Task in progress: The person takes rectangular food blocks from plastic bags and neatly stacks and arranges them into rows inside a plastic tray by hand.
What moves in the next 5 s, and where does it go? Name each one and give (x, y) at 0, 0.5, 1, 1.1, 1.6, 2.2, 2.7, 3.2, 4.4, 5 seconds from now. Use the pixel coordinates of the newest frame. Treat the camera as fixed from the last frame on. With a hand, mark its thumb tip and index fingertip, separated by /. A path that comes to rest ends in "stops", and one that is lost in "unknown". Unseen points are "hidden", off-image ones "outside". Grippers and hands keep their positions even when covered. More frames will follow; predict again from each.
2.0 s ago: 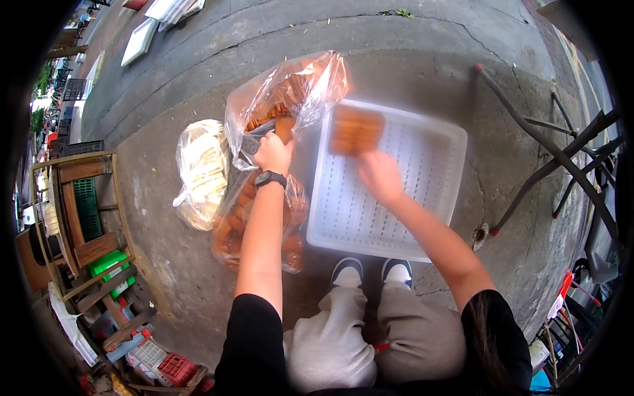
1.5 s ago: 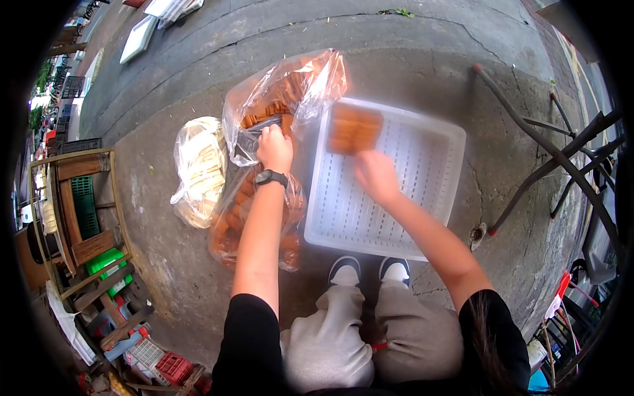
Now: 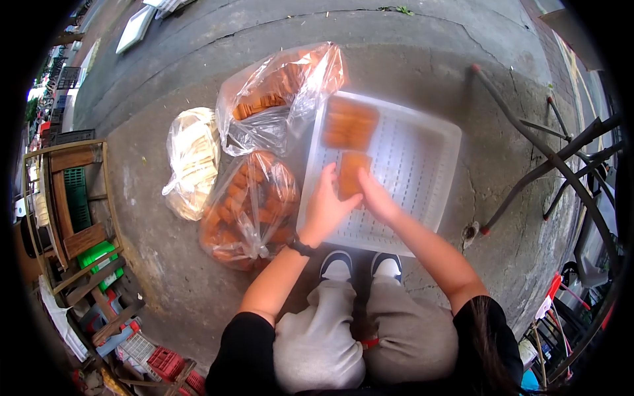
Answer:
small stack of brown tofu blocks: (353, 173) (342, 181) (321, 175) (323, 174) (326, 173) (337, 178) (336, 173) (335, 146) stops
brown tofu block: hidden hidden (364, 165) (360, 153) (359, 140) (358, 144) (358, 147) hidden hidden hidden
left hand: (357, 197)/(339, 174) (345, 195)/(339, 175) (328, 182)/(325, 168) (331, 182)/(327, 168) (331, 181)/(326, 170) (342, 183)/(338, 176) (348, 195)/(327, 171) (347, 202)/(345, 191) (278, 85)/(284, 67) (285, 85)/(273, 90)
right hand: (362, 168)/(346, 169) (350, 182)/(338, 180) (361, 166)/(361, 160) (359, 171)/(360, 160) (345, 161)/(342, 157) (343, 149)/(354, 145) (342, 179)/(340, 173) (348, 157)/(347, 152) (364, 158)/(369, 151) (365, 163)/(367, 154)

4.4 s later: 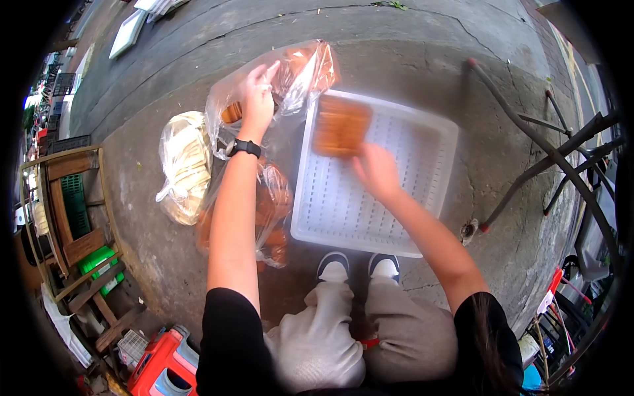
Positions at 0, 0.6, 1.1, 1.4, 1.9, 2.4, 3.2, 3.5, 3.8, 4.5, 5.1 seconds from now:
stack of brown tofu blocks: hidden hidden (262, 92) (264, 93) (262, 94) (259, 129) (365, 332) (310, 373) (303, 286) (311, 233) (324, 244)
left hand: (266, 86)/(272, 68) (274, 85)/(263, 91) (263, 88)/(254, 85) (280, 82)/(263, 87) (271, 91)/(269, 92) (252, 150)/(258, 142) (328, 354)/(323, 302) (311, 373)/(327, 337) (283, 266)/(300, 237) (302, 223)/(312, 211) (314, 230)/(326, 226)
right hand: (357, 159)/(362, 151) (358, 162)/(360, 154) (363, 163)/(362, 154) (363, 163)/(362, 154) (362, 165)/(360, 156) (339, 181)/(343, 164) (374, 368)/(367, 315) outside/(323, 359) (303, 329)/(300, 272) (322, 223)/(320, 221) (347, 176)/(345, 172)

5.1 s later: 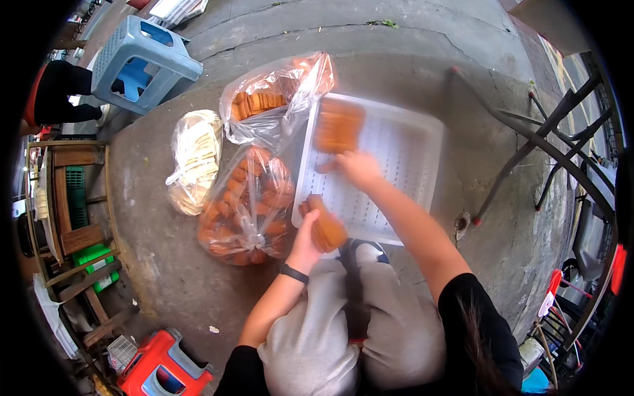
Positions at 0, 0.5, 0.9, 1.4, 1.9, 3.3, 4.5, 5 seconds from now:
stack of brown tofu blocks: (324, 224) (324, 225) (324, 225) (320, 223) (312, 218) stops
brown tofu block: (329, 165) (326, 153) (324, 150) (324, 150) (324, 150) hidden hidden hidden
left hand: (315, 209)/(326, 209) (315, 211)/(326, 211) (317, 211)/(327, 211) (315, 210)/(322, 208) (312, 208)/(312, 201) (310, 210)/(316, 210) (303, 207)/(316, 203) (304, 209)/(311, 204)
right hand: (344, 167)/(342, 163) (343, 157)/(342, 155) (337, 153)/(341, 146) (350, 173)/(358, 164) (315, 222)/(318, 213) (334, 166)/(334, 163) (315, 218)/(316, 213) (323, 200)/(322, 199)

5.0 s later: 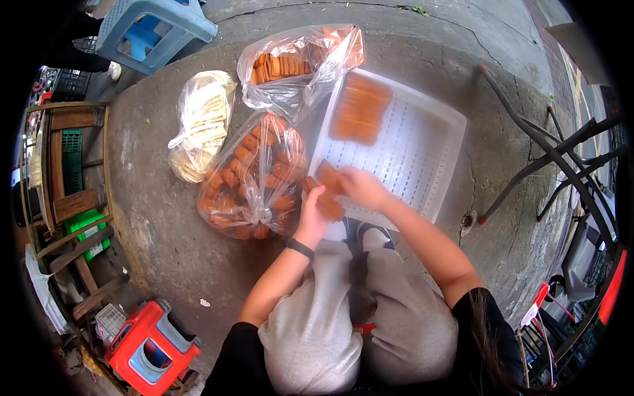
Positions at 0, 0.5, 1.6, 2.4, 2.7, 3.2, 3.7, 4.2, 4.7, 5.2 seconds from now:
stack of brown tofu blocks: (325, 201) (328, 203) (318, 192) (328, 189) (331, 190) (325, 200) (327, 203) (317, 189) (327, 177) (353, 149)
brown tofu block: (332, 178) (344, 138) (342, 136) (342, 136) (342, 136) (342, 136) hidden hidden hidden hidden
brown tofu block: hidden hidden hidden hidden hidden (339, 166) (343, 142) (341, 143) (341, 143) hidden
right hand: (341, 180)/(339, 178) (355, 146)/(354, 143) (324, 214)/(326, 197) (336, 193)/(332, 191) (339, 188)/(335, 188) (351, 175)/(352, 172) (355, 150)/(360, 149) (327, 210)/(335, 198) (340, 189)/(342, 182) (359, 161)/(363, 156)

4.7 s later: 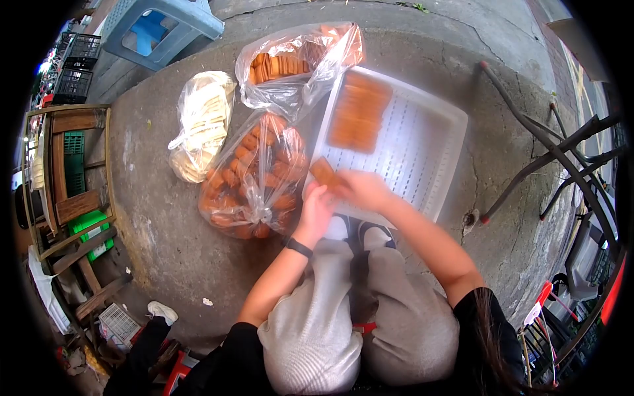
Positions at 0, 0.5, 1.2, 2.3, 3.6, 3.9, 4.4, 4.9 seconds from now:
stack of brown tofu blocks: (327, 176) (353, 148) (354, 145) (358, 141) hidden hidden hidden hidden
stack of brown tofu blocks: hidden hidden hidden (305, 59) (351, 187) (336, 177) (328, 175) (333, 180)
left hand: (321, 186)/(325, 179) (329, 191)/(333, 186) (312, 160)/(316, 155) (327, 52)/(319, 55) (346, 177)/(358, 169) (330, 171)/(346, 165) (324, 167)/(332, 160) (327, 169)/(337, 163)
right hand: (340, 188)/(341, 181) (359, 159)/(363, 155) (365, 156)/(380, 148) (392, 155)/(394, 154) (351, 192)/(361, 159) (335, 180)/(350, 158) (338, 175)/(342, 159) (352, 174)/(356, 159)

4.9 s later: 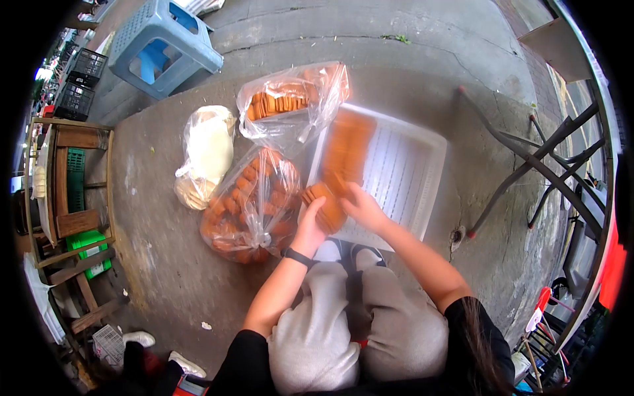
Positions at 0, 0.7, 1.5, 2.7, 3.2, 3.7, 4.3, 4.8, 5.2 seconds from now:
brown tofu block: hidden hidden hidden hidden hidden hidden (332, 213) (351, 186) (350, 182)
left hand: (320, 197)/(328, 191) (322, 207)/(327, 205) (318, 198)/(323, 195) (328, 201)/(329, 191) (318, 202)/(319, 200) (317, 204)/(320, 202) stops
right hand: (342, 200)/(345, 186) (345, 191)/(345, 188) (335, 194)/(345, 184) (335, 213)/(334, 199) (343, 192)/(343, 189) (334, 214)/(340, 206) (344, 218)/(342, 207) (346, 200)/(347, 198) (340, 191)/(339, 189)

